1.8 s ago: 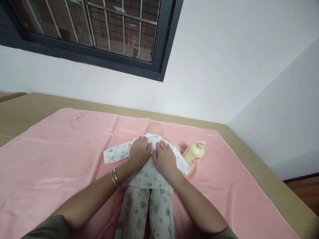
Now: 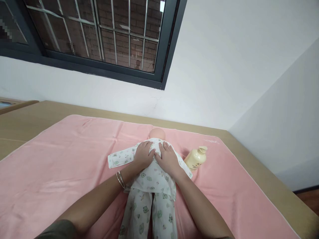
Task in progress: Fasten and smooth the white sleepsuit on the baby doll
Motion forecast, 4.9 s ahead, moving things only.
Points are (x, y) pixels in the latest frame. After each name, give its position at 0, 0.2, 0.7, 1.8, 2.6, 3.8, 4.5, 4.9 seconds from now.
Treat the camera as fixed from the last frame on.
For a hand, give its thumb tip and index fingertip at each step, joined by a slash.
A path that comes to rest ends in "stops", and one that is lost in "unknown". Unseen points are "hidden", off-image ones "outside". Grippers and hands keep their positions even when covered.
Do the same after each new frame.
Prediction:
left hand: (153, 148)/(154, 143) (153, 148)/(153, 142) (153, 148)/(151, 141) (155, 149)/(153, 142) (154, 149)/(154, 150) (155, 151)/(156, 147) (154, 149)/(153, 144) (155, 150)/(155, 150)

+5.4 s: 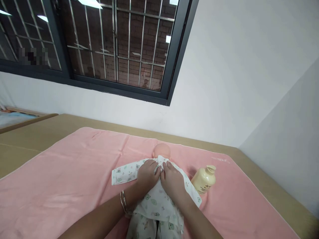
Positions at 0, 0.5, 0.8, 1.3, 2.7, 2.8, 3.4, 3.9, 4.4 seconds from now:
left hand: (159, 166)/(159, 166) (158, 165)/(158, 162) (159, 165)/(159, 158) (158, 166)/(158, 158) (158, 166)/(158, 159) (158, 165)/(159, 159) (159, 166)/(161, 160) (159, 166)/(161, 160) (158, 166)/(158, 164)

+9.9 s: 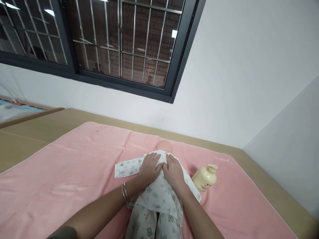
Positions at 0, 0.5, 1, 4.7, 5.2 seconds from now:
left hand: (160, 162)/(161, 155) (159, 163)/(160, 155) (159, 163)/(160, 155) (155, 161)/(157, 155) (166, 160)/(168, 153)

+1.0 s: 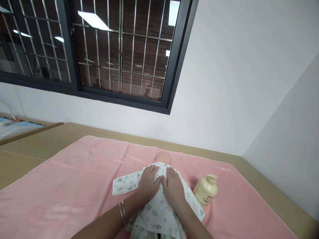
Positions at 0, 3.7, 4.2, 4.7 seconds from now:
left hand: (158, 175)/(159, 167) (154, 174)/(156, 168) (165, 172)/(167, 165) (190, 162)/(199, 167)

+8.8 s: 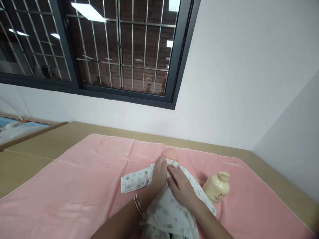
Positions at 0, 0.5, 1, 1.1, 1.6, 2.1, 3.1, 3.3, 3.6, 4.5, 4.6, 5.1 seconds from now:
white patterned sleepsuit top: (168, 195) (168, 194) (169, 192) (170, 192) (168, 193) (168, 195) (168, 197) (170, 197) (168, 195) (170, 192) (170, 191) (170, 187)
left hand: (165, 157)/(168, 156) (159, 160)/(158, 155) (161, 162)/(164, 160) (161, 162)/(164, 161) (163, 165)/(165, 165) (164, 167)/(167, 166) (169, 172)/(168, 167) (169, 171)/(165, 172) (168, 171)/(167, 166) (168, 171)/(168, 169) (168, 171)/(167, 166) (169, 172)/(169, 171)
right hand: (170, 177)/(166, 165) (167, 182)/(163, 169) (170, 176)/(167, 165) (172, 172)/(172, 162) (170, 175)/(174, 165) (169, 180)/(171, 167) (173, 172)/(173, 167) (174, 173)/(175, 174) (173, 173)/(172, 166) (176, 175)/(175, 173) stops

